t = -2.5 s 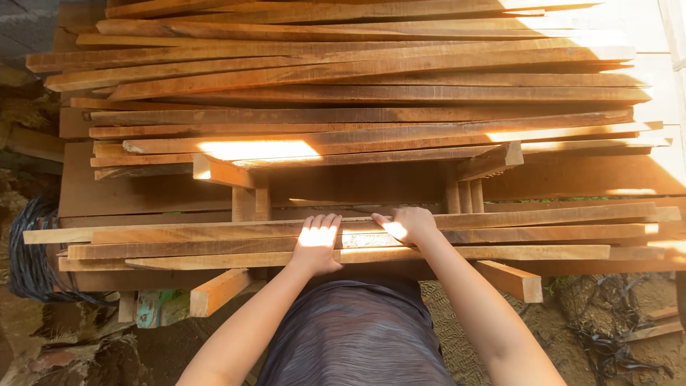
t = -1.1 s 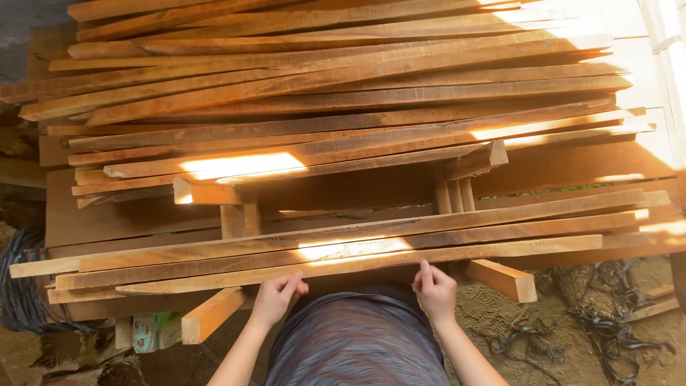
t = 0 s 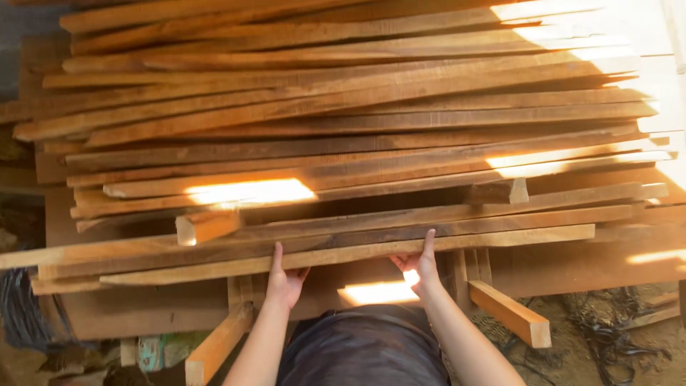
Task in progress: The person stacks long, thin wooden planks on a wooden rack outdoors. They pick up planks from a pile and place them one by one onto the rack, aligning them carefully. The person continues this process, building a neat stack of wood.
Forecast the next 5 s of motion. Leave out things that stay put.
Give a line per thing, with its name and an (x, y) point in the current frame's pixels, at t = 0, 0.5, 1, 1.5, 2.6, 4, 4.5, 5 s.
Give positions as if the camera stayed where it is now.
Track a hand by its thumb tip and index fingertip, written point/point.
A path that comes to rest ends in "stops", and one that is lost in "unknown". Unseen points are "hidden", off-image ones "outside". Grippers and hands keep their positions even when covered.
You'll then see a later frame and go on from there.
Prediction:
bunch of long thin wooden planks: (343, 238) (339, 245) (337, 245) (334, 242) (392, 232) (431, 241) (437, 237) (436, 234)
left hand: (276, 240)/(288, 244) (345, 276)/(326, 240) (334, 272)/(323, 226) (334, 265)/(326, 221) (424, 249)/(413, 209) (522, 252)/(527, 200) (522, 253)/(521, 199) (520, 251)/(521, 199)
right hand: (437, 225)/(411, 231) (382, 273)/(393, 254) (384, 270)/(387, 218) (382, 265)/(381, 213) (556, 253)/(563, 226) (625, 234)/(615, 230) (625, 237)/(616, 234) (620, 230)/(607, 227)

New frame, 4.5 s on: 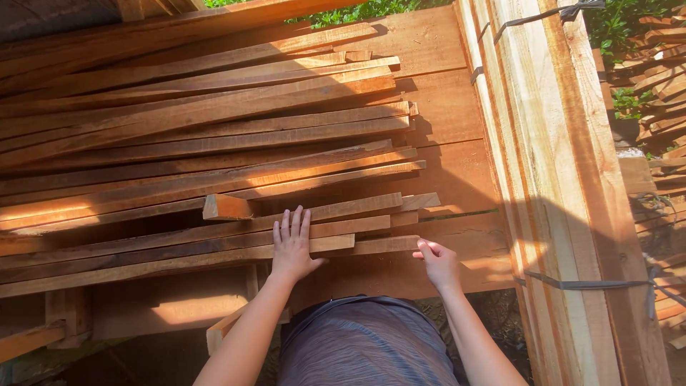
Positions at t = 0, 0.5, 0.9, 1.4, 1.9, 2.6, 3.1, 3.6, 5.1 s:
bunch of long thin wooden planks: (193, 249) (194, 245) (198, 242) (202, 247) (204, 249) (187, 244) (186, 247) (175, 241) (198, 246)
left hand: (322, 262)/(307, 211) (321, 261)/(309, 211) (319, 261)/(309, 210) (320, 262)/(311, 211) (320, 263)/(313, 212) (320, 263)/(312, 210) (318, 261)/(308, 208) (317, 262)/(310, 209) (337, 258)/(338, 205)
right hand: (419, 245)/(419, 242) (405, 238)/(400, 235) (417, 233)/(419, 220) (380, 243)/(380, 228) (362, 246)/(352, 234) (367, 231)/(366, 226) (342, 232)/(350, 229) (322, 230)/(348, 236) (395, 223)/(405, 220)

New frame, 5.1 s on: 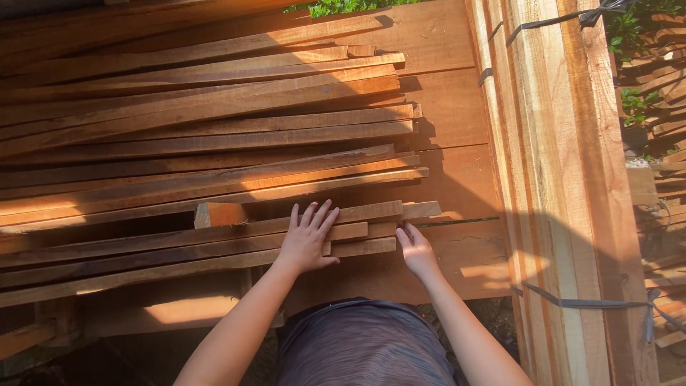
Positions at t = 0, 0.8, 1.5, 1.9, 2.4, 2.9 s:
left hand: (335, 263)/(336, 209) (328, 262)/(336, 213) (334, 268)/(335, 211) (341, 245)/(333, 204) (342, 233)/(327, 210) (334, 235)/(319, 208)
right hand: (396, 229)/(406, 224) (380, 224)/(393, 228) (377, 239)/(381, 235) (429, 209)/(436, 206) (399, 225)/(412, 211) (399, 195)/(396, 199)

